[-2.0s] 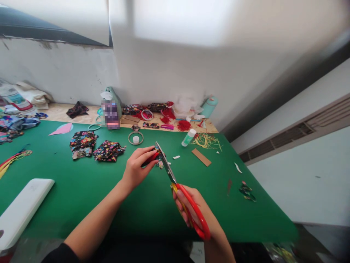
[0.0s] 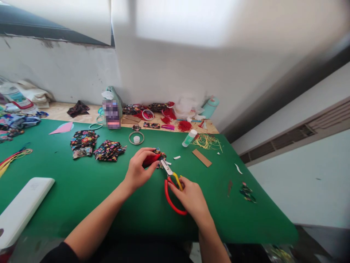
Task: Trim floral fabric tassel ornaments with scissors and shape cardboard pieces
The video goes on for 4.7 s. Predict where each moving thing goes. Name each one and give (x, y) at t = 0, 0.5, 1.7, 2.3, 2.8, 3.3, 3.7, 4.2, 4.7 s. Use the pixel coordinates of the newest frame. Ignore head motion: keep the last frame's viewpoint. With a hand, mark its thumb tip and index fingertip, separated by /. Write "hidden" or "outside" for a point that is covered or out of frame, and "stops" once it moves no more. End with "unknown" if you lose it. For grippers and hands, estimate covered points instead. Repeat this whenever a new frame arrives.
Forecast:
floral fabric ornament with red tassel: (156, 156) (156, 158) (161, 161) stops
left hand: (157, 161)/(157, 157) (157, 162)/(159, 159) (159, 164)/(162, 162) stops
right hand: (170, 181)/(177, 189) (172, 185)/(177, 184) (165, 165)/(164, 163) (166, 165)/(165, 165) (166, 165)/(165, 165) (167, 165)/(164, 166) (167, 166)/(166, 166) (167, 164)/(164, 163) (167, 165)/(163, 165)

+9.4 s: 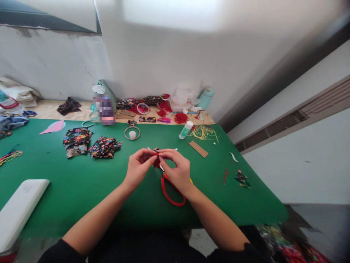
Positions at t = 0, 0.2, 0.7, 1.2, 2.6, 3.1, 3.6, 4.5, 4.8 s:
red and yellow handled scissors: (166, 179) (166, 179) (166, 179) (166, 179) (166, 179) (166, 179) (166, 179) (176, 169) (178, 167)
floral fabric ornament with red tassel: (157, 158) (156, 158) (156, 158) (156, 158) (153, 144) (155, 145) (149, 150) (147, 145) (147, 145)
left hand: (159, 157)/(156, 155) (158, 156)/(157, 155) (156, 154)/(156, 156) (158, 156)/(157, 156) (152, 152)/(151, 151) (152, 151)/(152, 148) (151, 148)/(146, 146) (148, 146)/(142, 145) (149, 149)/(142, 144)
right hand: (161, 157)/(158, 157) (162, 157)/(158, 157) (161, 159)/(156, 158) (161, 159)/(157, 160) (159, 163)/(152, 161) (158, 156)/(159, 151) (159, 162)/(157, 158) (176, 181)/(176, 178) (183, 175)/(174, 181)

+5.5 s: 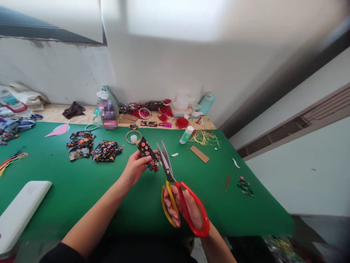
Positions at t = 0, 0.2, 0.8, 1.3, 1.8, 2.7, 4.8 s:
red and yellow handled scissors: (173, 184) (174, 183) (176, 181) (170, 191) (169, 192) (166, 192) (163, 180)
left hand: (153, 157)/(152, 151) (153, 157)/(152, 152) (155, 154)/(152, 155) (154, 157)/(151, 152) (153, 157)/(150, 154) (152, 158)/(149, 155) (154, 158)/(155, 161)
right hand: (184, 188)/(166, 195) (182, 186)/(167, 195) (178, 184)/(167, 192) (170, 194)/(166, 205) (169, 195)/(165, 206) (162, 193)/(167, 207) (161, 186)/(157, 192)

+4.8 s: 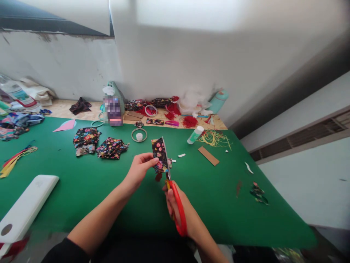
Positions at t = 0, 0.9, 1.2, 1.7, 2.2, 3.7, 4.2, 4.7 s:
red and yellow handled scissors: (171, 184) (173, 183) (176, 181) (175, 185) (173, 189) (177, 188) stops
floral fabric ornament with red tassel: (160, 155) (160, 155) (156, 153) (153, 155) (151, 158) (154, 150) stops
left hand: (161, 159)/(162, 162) (161, 160)/(161, 160) (157, 157)/(154, 158) (154, 159)/(151, 156) (144, 158)/(145, 155) (149, 154)/(158, 148) (152, 157)/(160, 149) (153, 158)/(161, 152)
right hand: (168, 188)/(163, 194) (169, 187)/(168, 193) (174, 188)/(170, 189) (178, 197)/(168, 192) (181, 198)/(164, 200) (181, 189)/(169, 198) (183, 199)/(168, 193) unknown

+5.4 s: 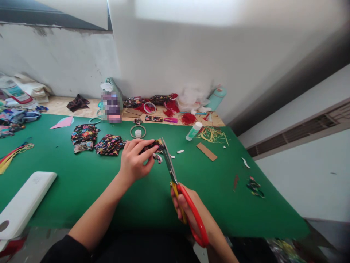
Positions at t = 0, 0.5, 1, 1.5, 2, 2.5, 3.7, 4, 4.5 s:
left hand: (151, 153)/(160, 148) (152, 155)/(161, 149) (151, 154)/(159, 149) (151, 153)/(159, 148) (152, 154)/(160, 149) (153, 155)/(162, 150) (153, 155)/(162, 151) (155, 154)/(162, 149) (151, 147)/(151, 145)

